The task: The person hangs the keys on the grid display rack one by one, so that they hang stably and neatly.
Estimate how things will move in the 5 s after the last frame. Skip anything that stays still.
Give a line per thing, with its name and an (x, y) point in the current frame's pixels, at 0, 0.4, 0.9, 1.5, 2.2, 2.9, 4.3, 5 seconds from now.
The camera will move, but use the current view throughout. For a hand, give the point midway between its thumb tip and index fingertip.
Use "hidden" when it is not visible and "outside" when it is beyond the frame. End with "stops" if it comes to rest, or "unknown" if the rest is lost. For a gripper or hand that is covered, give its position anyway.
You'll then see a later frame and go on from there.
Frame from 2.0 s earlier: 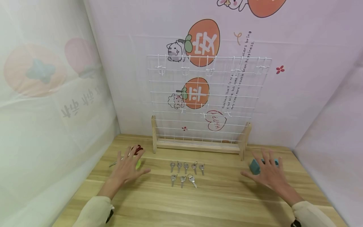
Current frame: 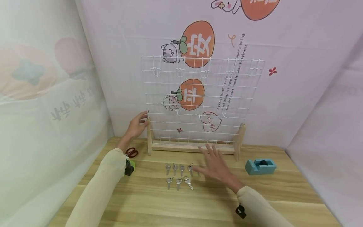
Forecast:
silver key with ring: (168, 168) (168, 168) (168, 168) (168, 168) (167, 169) (164, 162) (156, 87) (152, 81)
right hand: (200, 157) (186, 158) (175, 158) (170, 163) (169, 166) (167, 156) (160, 79) (156, 71)

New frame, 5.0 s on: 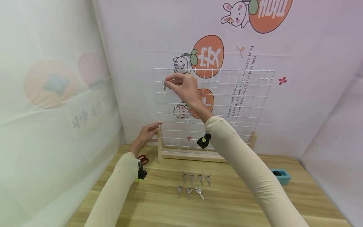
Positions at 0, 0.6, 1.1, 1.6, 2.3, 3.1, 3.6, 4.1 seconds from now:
right hand: (169, 82) (171, 82) (181, 103) (185, 132) (189, 158) (187, 171) (186, 171) (189, 168)

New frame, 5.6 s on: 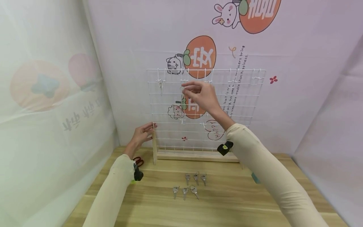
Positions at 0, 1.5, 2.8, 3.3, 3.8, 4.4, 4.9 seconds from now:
silver key with ring: (184, 100) (183, 88) stops
right hand: (186, 89) (192, 113) (195, 164) (192, 170) (191, 174) stops

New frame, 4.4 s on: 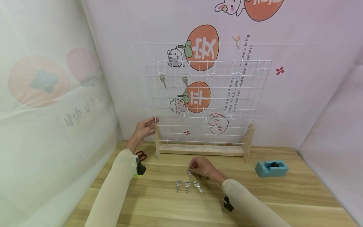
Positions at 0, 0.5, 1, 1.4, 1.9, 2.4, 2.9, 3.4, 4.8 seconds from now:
silver key with ring: (189, 173) (191, 174) (191, 163) (196, 152) (201, 138) (206, 117) (211, 88) (213, 82) (210, 82)
right hand: (194, 170) (194, 168) (195, 160) (198, 151) (203, 135) (210, 113) (217, 83) (220, 75) (216, 115)

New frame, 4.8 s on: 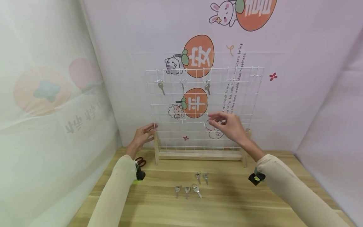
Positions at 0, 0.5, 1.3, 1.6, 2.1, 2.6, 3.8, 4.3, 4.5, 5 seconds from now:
silver key with ring: (198, 177) (198, 177) (198, 177) (198, 177) (198, 176) (199, 172) (218, 137) (227, 105) (231, 98) (235, 87)
right hand: (212, 119) (208, 141) (206, 166) (203, 170) (203, 172) (204, 167) (223, 130) (233, 101) (237, 93) (243, 79)

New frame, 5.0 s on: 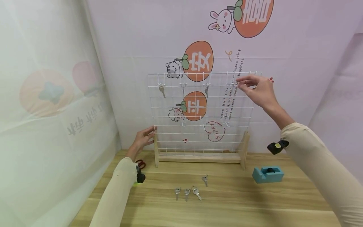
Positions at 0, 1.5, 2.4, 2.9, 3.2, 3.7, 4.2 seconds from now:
right hand: (242, 83) (227, 119) (218, 153) (214, 167) (211, 172) (210, 176) (211, 169)

